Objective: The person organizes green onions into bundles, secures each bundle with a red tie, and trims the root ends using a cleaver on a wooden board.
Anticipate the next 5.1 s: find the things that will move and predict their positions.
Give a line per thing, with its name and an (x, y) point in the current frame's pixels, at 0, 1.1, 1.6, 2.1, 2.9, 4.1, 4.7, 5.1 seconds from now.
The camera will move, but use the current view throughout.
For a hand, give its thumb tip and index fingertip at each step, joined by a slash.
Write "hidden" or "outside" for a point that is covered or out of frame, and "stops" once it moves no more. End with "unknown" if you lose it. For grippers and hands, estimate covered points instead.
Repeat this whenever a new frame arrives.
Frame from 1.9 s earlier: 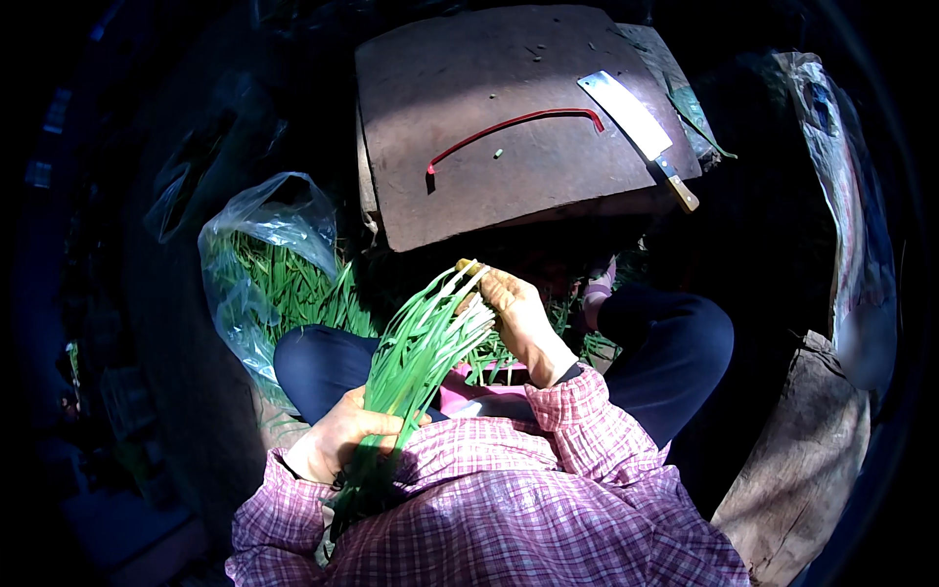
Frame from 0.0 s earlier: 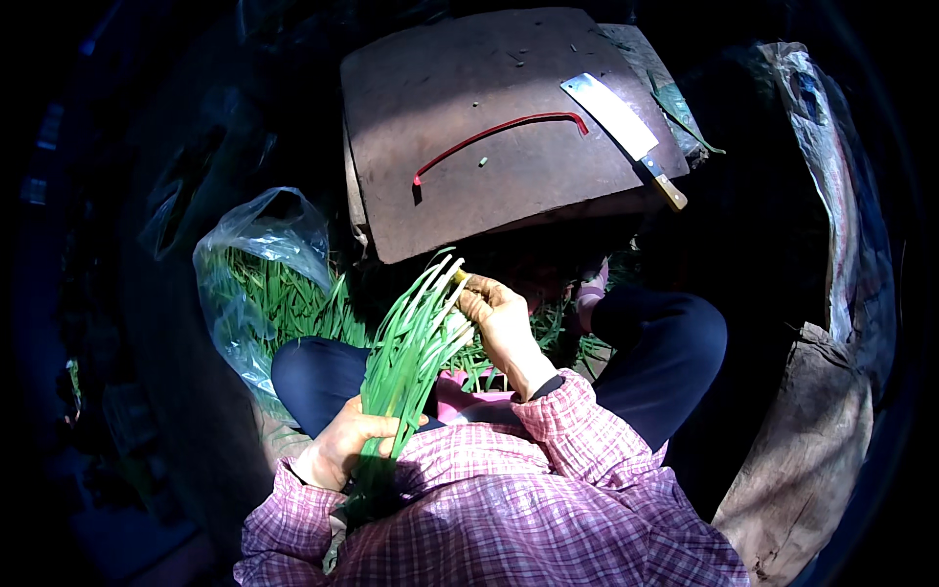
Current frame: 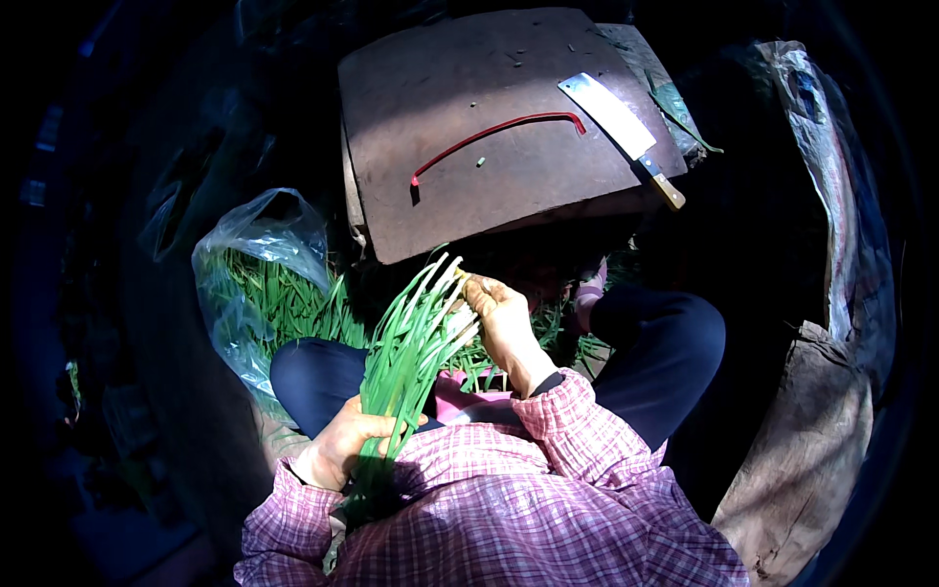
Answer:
bunch of green onions: (401, 367) (403, 360) (415, 360) (427, 365) (432, 388) (410, 365) (418, 367) (411, 362)
left hand: (406, 424)/(413, 407) (405, 414)/(406, 389) (407, 420)/(409, 392) (403, 419)/(403, 386) (398, 434)/(398, 390) (403, 423)/(401, 396) (408, 422)/(405, 390) (412, 418)/(410, 391)
right hand: (467, 283)/(457, 277) (454, 299)/(466, 260) (483, 276)/(476, 266) (511, 262)/(483, 271) (513, 253)/(506, 249) (494, 285)/(492, 264) (465, 303)/(470, 267) (457, 318)/(469, 263)

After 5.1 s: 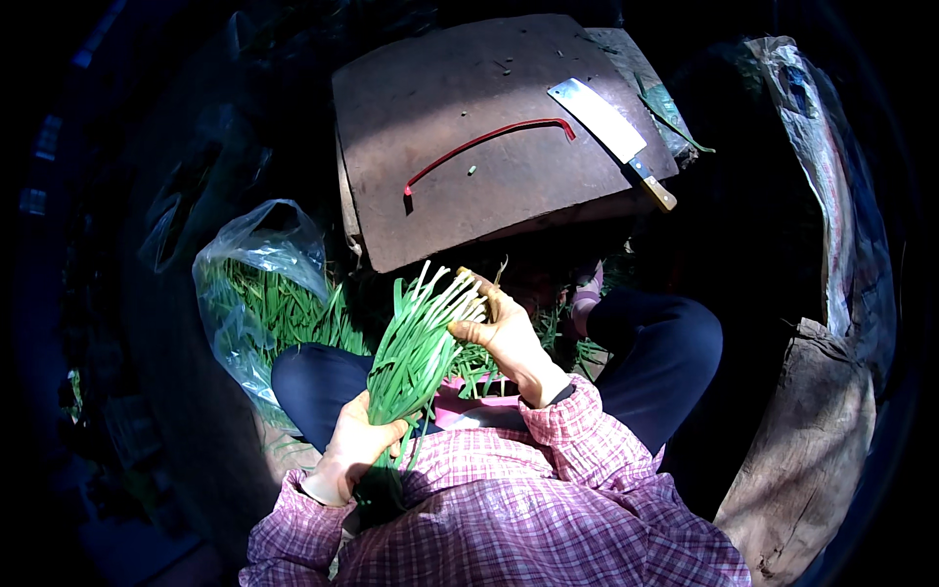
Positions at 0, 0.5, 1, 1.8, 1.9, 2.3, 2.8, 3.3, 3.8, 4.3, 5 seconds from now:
bunch of green onions: (406, 370) (407, 368) (418, 370) (415, 380) (418, 382) (427, 393) (407, 381) (409, 369) (496, 332) (528, 324) (507, 310)
left hand: (409, 425)/(407, 398) (413, 424)/(415, 397) (421, 428)/(426, 400) (407, 439)/(410, 415) (407, 437)/(408, 411) (406, 449)/(409, 418) (408, 439)/(414, 415) (413, 427)/(413, 402) (487, 380)/(488, 350) (509, 369)/(511, 311) (401, 252)/(396, 250)
right hand: (450, 325)/(462, 271) (458, 304)/(466, 270) (471, 279)/(471, 266) (528, 253)/(513, 254) (477, 294)/(474, 275) (461, 304)/(453, 286) (466, 298)/(472, 296) (478, 308)/(455, 281) (572, 237)/(545, 207) (624, 241)/(592, 206) (658, 193)/(629, 180)

